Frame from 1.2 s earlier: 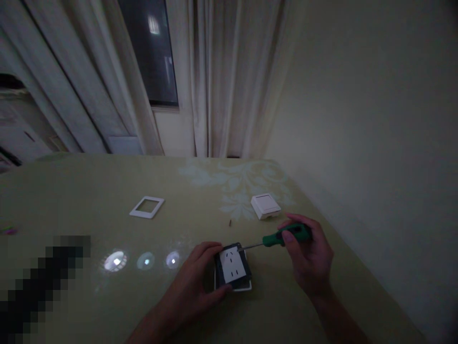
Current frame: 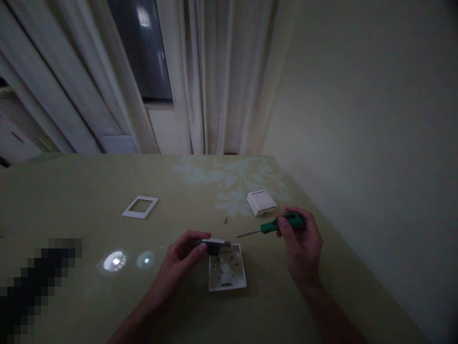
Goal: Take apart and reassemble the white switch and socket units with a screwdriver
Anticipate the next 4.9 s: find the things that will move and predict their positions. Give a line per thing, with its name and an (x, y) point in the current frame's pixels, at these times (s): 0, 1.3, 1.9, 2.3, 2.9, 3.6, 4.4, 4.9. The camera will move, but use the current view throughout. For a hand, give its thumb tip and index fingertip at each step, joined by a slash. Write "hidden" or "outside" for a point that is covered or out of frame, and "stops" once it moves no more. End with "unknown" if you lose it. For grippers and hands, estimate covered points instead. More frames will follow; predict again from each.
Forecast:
green-handled screwdriver: (273, 226) (253, 237) (252, 232) (252, 232) (253, 230) (231, 240) (230, 238) (220, 240)
white socket module with dark rim: (213, 245) (229, 259) (227, 264) stops
left hand: (206, 243)/(208, 240) (223, 278)/(224, 259) (217, 287)/(223, 254) (214, 290)/(220, 255) (218, 290)/(221, 257) (217, 285)/(222, 248) stops
right hand: (281, 216)/(286, 211) (258, 252)/(249, 244) (234, 301)/(227, 241) (234, 298)/(226, 244) (259, 241)/(254, 230) (230, 237)/(227, 219) (230, 236)/(227, 217) (222, 252)/(207, 220)

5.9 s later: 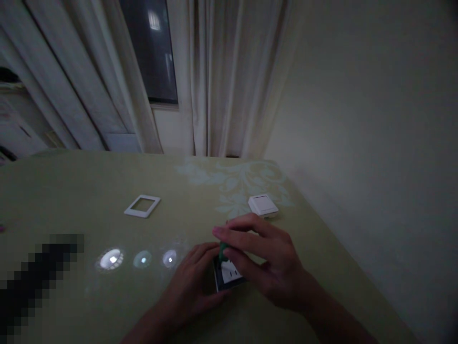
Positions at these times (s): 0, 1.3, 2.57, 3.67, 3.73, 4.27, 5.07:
right hand: (227, 257)/(213, 230) (218, 258)/(209, 225) (220, 259)/(206, 224) (225, 252)/(213, 230) (225, 251)/(213, 227) (229, 255)/(211, 230) (222, 266)/(204, 235)

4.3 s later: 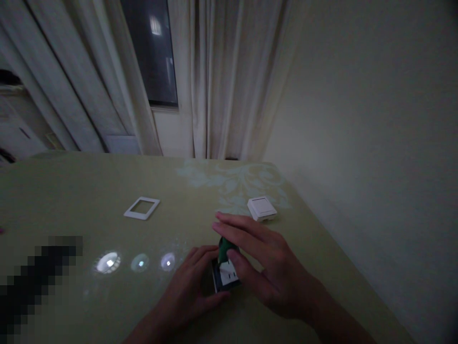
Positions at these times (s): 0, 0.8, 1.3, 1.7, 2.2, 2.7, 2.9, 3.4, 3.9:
green-handled screwdriver: (224, 249) (221, 255) (225, 250) (224, 245) (229, 258) (263, 224) (261, 227) (260, 228) (264, 230)
white socket module with dark rim: (227, 271) (226, 273) (226, 272) (227, 272) (224, 275) (224, 278) stops
left hand: (225, 290)/(226, 256) (222, 290)/(226, 253) (222, 291)/(226, 255) (221, 290)/(225, 258) (221, 291)/(225, 254) (231, 299)/(234, 259) (233, 297)/(234, 261) (228, 226)/(225, 223) (214, 232)/(213, 228)
right hand: (228, 256)/(210, 231) (221, 267)/(204, 236) (223, 257)/(215, 234) (220, 253)/(210, 227) (216, 270)/(228, 255) (259, 238)/(260, 223) (254, 238)/(250, 224) (255, 232)/(249, 228) (259, 232)/(253, 231)

